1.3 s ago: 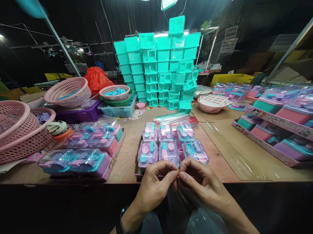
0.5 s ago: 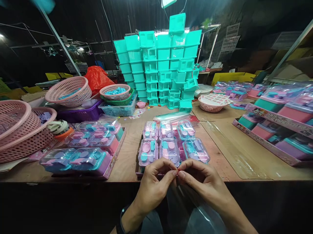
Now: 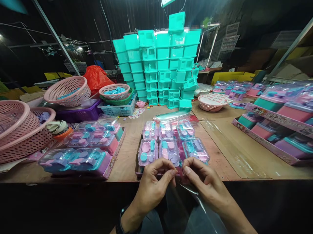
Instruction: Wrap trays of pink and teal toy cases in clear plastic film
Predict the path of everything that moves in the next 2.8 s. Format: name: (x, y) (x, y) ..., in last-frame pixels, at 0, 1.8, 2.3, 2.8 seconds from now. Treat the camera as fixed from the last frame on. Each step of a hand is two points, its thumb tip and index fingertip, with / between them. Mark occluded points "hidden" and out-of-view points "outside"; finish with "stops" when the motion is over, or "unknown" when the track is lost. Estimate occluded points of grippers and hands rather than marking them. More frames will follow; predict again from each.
clear plastic film sheet: (188, 203) (169, 201) (168, 200) (171, 144)
left hand: (176, 168)/(175, 173) (151, 164)/(150, 167) (135, 176)/(136, 179) (136, 131)/(133, 133)

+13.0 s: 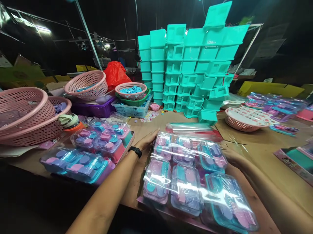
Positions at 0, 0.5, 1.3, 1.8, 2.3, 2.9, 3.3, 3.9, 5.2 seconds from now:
clear plastic film sheet: hidden (195, 181) (191, 191) (193, 193) (196, 201) (197, 200) (196, 195) (195, 193) (190, 190)

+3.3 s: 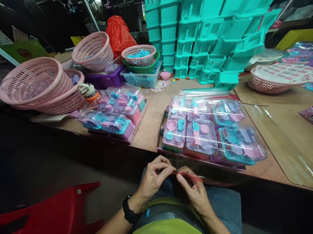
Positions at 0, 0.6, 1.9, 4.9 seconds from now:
left hand: (174, 167)/(178, 172) (173, 163)/(174, 173) (171, 162)/(173, 167) (166, 171)/(168, 178)
right hand: (177, 174)/(176, 178) (175, 173)/(172, 170) (279, 230)/outside unknown

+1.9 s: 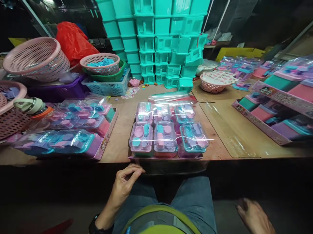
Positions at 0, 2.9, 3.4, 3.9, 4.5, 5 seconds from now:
clear plastic film sheet: (169, 138) (168, 136) (169, 135) (169, 134) (166, 132) (167, 132)
left hand: (142, 170)/(145, 174) (134, 181)/(139, 187) (138, 166)/(142, 170) (139, 165)/(143, 166) (139, 164)/(143, 167) (138, 162)/(142, 166)

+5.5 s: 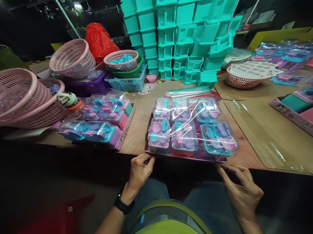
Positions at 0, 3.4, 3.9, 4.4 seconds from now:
clear plastic film sheet: (188, 129) (178, 125) (176, 125) (175, 125)
tray of pink and teal toy cases: (186, 130) (173, 132) stops
left hand: (153, 155)/(155, 162) (126, 143)/(128, 137) (189, 174)/(196, 172) (186, 168)/(193, 160)
right hand: (219, 167)/(220, 167) (210, 145)/(208, 144) (209, 146)/(207, 144) (212, 145)/(209, 144)

